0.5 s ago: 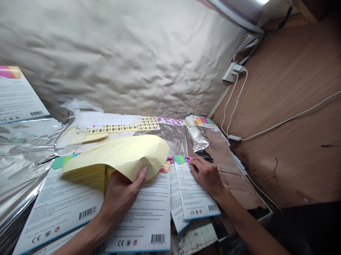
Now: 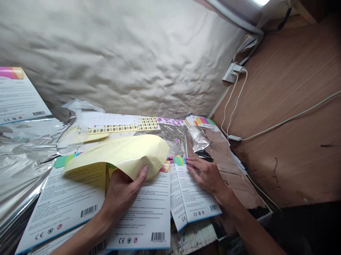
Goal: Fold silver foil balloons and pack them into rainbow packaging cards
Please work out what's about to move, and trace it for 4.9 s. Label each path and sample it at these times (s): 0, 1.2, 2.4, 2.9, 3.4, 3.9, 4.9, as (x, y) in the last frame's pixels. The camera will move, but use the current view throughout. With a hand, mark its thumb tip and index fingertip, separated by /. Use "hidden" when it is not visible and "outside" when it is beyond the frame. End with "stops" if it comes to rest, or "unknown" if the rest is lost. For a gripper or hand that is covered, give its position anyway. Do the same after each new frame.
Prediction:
yellow backing sheet: (120, 156) (294, 110) (240, 120) stops
stack of rainbow packaging cards: (195, 190) (195, 190) (183, 184) (208, 162) (144, 189) (155, 176) (151, 156)
left hand: (148, 165)/(147, 161) (163, 200)/(173, 192) (154, 215)/(160, 184) (134, 201)/(134, 177) (121, 197)/(119, 167) (124, 178)/(128, 158) (128, 153)/(132, 144)
right hand: (190, 168)/(185, 166) (325, 104)/(317, 107) (192, 181)/(188, 160) (212, 163)/(206, 161) (153, 194)/(151, 182) (175, 177)/(172, 167) (183, 157)/(179, 154)

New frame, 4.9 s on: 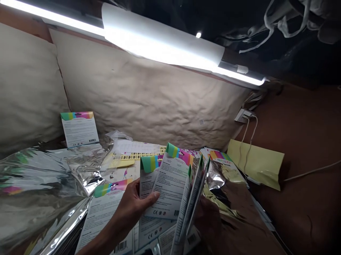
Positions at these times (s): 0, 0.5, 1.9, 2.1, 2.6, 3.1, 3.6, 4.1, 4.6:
stack of rainbow packaging cards: (175, 195) (186, 185) (148, 201) (137, 196) (129, 188) (130, 193) (132, 198) (147, 200) (143, 196)
white gridded label sheet: (137, 147) (137, 147) (137, 147) (137, 147) (137, 147) (141, 148) (158, 140) (161, 142) (161, 142)
long white label strip: hidden hidden hidden hidden hidden hidden hidden (172, 155) (155, 153)
left hand: (164, 193)/(162, 182) (167, 192)/(170, 183) (150, 196)/(153, 186) (137, 188)/(145, 178) (132, 201)/(147, 178) (134, 200)/(146, 177) (134, 197)/(148, 180) (144, 185)/(145, 181) (146, 186)/(146, 183)
right hand: (200, 199)/(196, 194) (200, 196)/(203, 185) (164, 190)/(161, 189) (155, 161)/(151, 172) (120, 152)/(121, 152) (126, 150)/(128, 152) (159, 125)/(159, 125) (184, 155)/(185, 151) (159, 189)/(161, 195)

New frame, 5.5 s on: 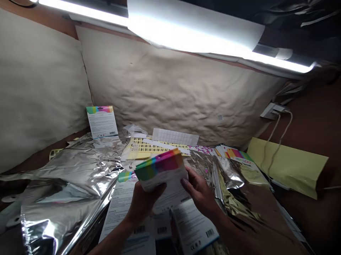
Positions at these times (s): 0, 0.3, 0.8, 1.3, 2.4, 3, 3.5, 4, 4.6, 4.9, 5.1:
stack of rainbow packaging cards: (165, 181) (172, 189) (169, 186) (171, 194) (196, 198) (187, 193) stops
white paper sheet: hidden hidden hidden hidden hidden hidden (125, 150) (122, 154) (120, 153) (121, 152) (134, 142)
left hand: (166, 185)/(164, 178) (173, 194)/(172, 186) (172, 191)/(169, 184) (175, 198)/(173, 189) (173, 193)/(167, 170) (118, 178)/(124, 163) (121, 164)/(123, 160) (112, 161)/(116, 160) (112, 159)/(114, 159) stops
right hand: (182, 180)/(178, 164) (184, 197)/(189, 165) (192, 188)/(189, 179) (191, 197)/(186, 191) (197, 185)/(194, 183) (157, 155)/(157, 155) (130, 148)/(130, 150) (124, 149)/(127, 148) (123, 150)/(126, 150) (125, 147)/(127, 148) (138, 138)/(139, 139)

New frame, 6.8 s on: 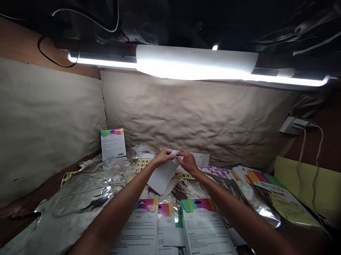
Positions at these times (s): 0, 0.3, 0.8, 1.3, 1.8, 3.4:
stack of rainbow packaging cards: (205, 229) (205, 229) (205, 229) (205, 229) (205, 229) (211, 217)
short white paper slip: (174, 237) (174, 237) (174, 237) hidden hidden (182, 194)
short white paper slip: (236, 237) (236, 237) (236, 237) (245, 233) (229, 232) (223, 215)
left hand: (176, 157)/(176, 157) (174, 155)/(173, 154) (174, 160)/(171, 153) outside/(205, 249) outside (176, 193)/(182, 204)
right hand: (176, 157)/(174, 156) (179, 154)/(177, 155) (183, 168)/(178, 161) (261, 236)/(264, 242) (225, 230)/(227, 228) (228, 223)/(220, 201)

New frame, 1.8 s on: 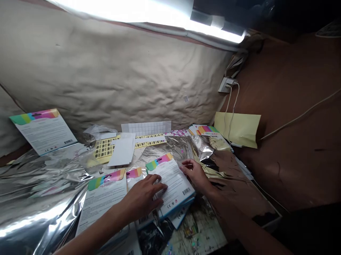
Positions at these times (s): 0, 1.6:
stack of rainbow packaging cards: (170, 184) (171, 165)
short white paper slip: (181, 169) (177, 160)
left hand: (161, 200)/(168, 189) (136, 158)/(142, 164)
right hand: (178, 168)/(180, 167) (179, 163)/(175, 152)

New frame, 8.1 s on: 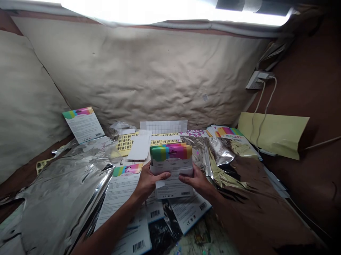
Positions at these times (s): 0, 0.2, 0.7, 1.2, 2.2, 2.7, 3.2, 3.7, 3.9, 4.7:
left hand: (171, 173)/(168, 162) (171, 172)/(167, 162) (170, 173)/(172, 163) (171, 174)/(171, 164) (169, 178)/(168, 173) (166, 171)/(165, 168) (165, 171)/(164, 166) (168, 171)/(166, 166) (168, 171)/(166, 165) (173, 173)/(170, 163)
right hand: (181, 176)/(178, 162) (190, 178)/(178, 162) (180, 175)/(178, 162) (178, 174)/(180, 161) (181, 180)/(180, 166) (187, 181)/(182, 158) (190, 175)/(183, 161) (183, 173)/(181, 162) (181, 171)/(179, 161) (179, 171)/(177, 164)

